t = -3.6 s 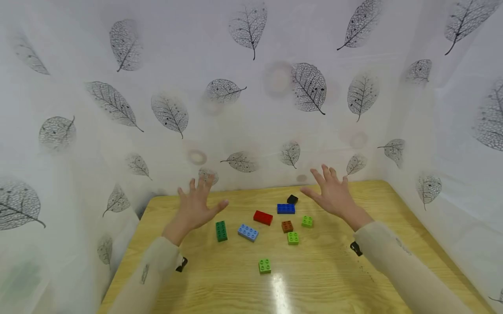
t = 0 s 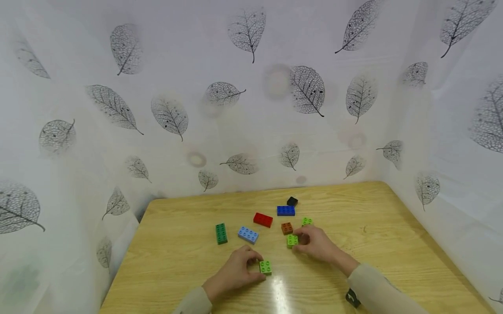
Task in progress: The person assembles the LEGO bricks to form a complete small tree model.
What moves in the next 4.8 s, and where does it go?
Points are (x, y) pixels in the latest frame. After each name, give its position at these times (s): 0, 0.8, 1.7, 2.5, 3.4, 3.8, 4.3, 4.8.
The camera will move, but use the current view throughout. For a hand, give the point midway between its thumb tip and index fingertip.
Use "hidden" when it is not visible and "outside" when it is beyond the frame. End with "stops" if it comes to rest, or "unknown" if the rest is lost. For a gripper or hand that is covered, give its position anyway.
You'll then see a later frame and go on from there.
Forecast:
lime green square brick: (292, 240) (282, 250) (270, 262) (266, 264) stops
right hand: (292, 243) (281, 253) (269, 265) (266, 268) (267, 268) (267, 268) (267, 269) (274, 251)

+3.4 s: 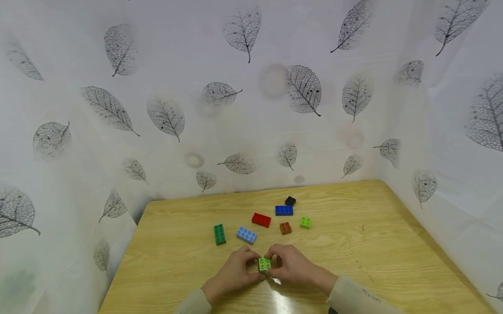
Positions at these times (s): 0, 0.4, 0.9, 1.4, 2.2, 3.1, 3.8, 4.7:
lime green square brick: (306, 222) (306, 222) (306, 222) (306, 222) (306, 222) (305, 222) (305, 222) (278, 243)
right hand: (265, 268) (265, 268) (265, 269) (272, 252) (308, 222) (309, 224) (309, 224) (279, 246)

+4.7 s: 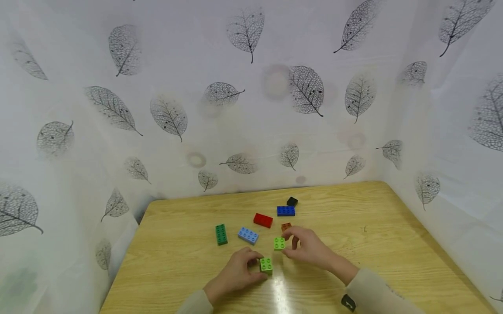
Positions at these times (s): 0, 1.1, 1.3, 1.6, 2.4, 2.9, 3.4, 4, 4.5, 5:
lime green square brick: (280, 243) (267, 260) stops
left hand: (266, 269) (267, 269) (267, 269) (267, 269) (267, 270) (266, 270) (267, 270) (266, 270) (254, 255) (224, 231)
right hand: (281, 246) (269, 263) stops

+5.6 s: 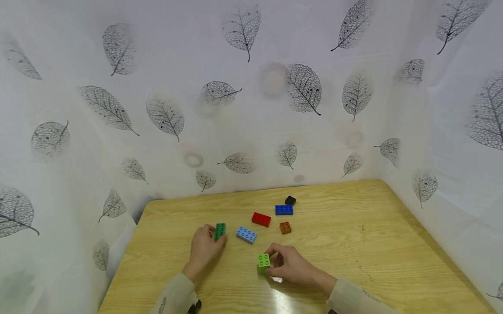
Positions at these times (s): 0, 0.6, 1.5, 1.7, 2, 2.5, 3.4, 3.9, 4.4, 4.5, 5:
dark green long brick: (220, 232) (218, 233) (236, 242) (240, 245) (244, 249) (250, 254) (252, 258) stops
left hand: (220, 234) (218, 236) (235, 245) (238, 248) (244, 251) (250, 257) (252, 262) (251, 262) (252, 262) (253, 263) (259, 261)

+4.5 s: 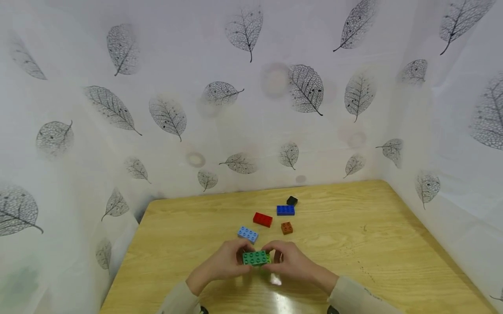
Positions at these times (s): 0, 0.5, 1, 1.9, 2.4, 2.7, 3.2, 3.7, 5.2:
right hand: (260, 261) (260, 261) (260, 262) (262, 262) (284, 222) (290, 212) (289, 210) (286, 211) (282, 218)

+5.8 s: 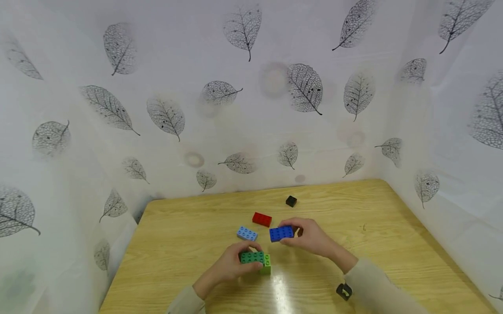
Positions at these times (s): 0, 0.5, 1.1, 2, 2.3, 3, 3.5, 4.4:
dark blue long brick: (281, 233) (277, 250) (276, 256) stops
right hand: (279, 235) (275, 252) (273, 259) stops

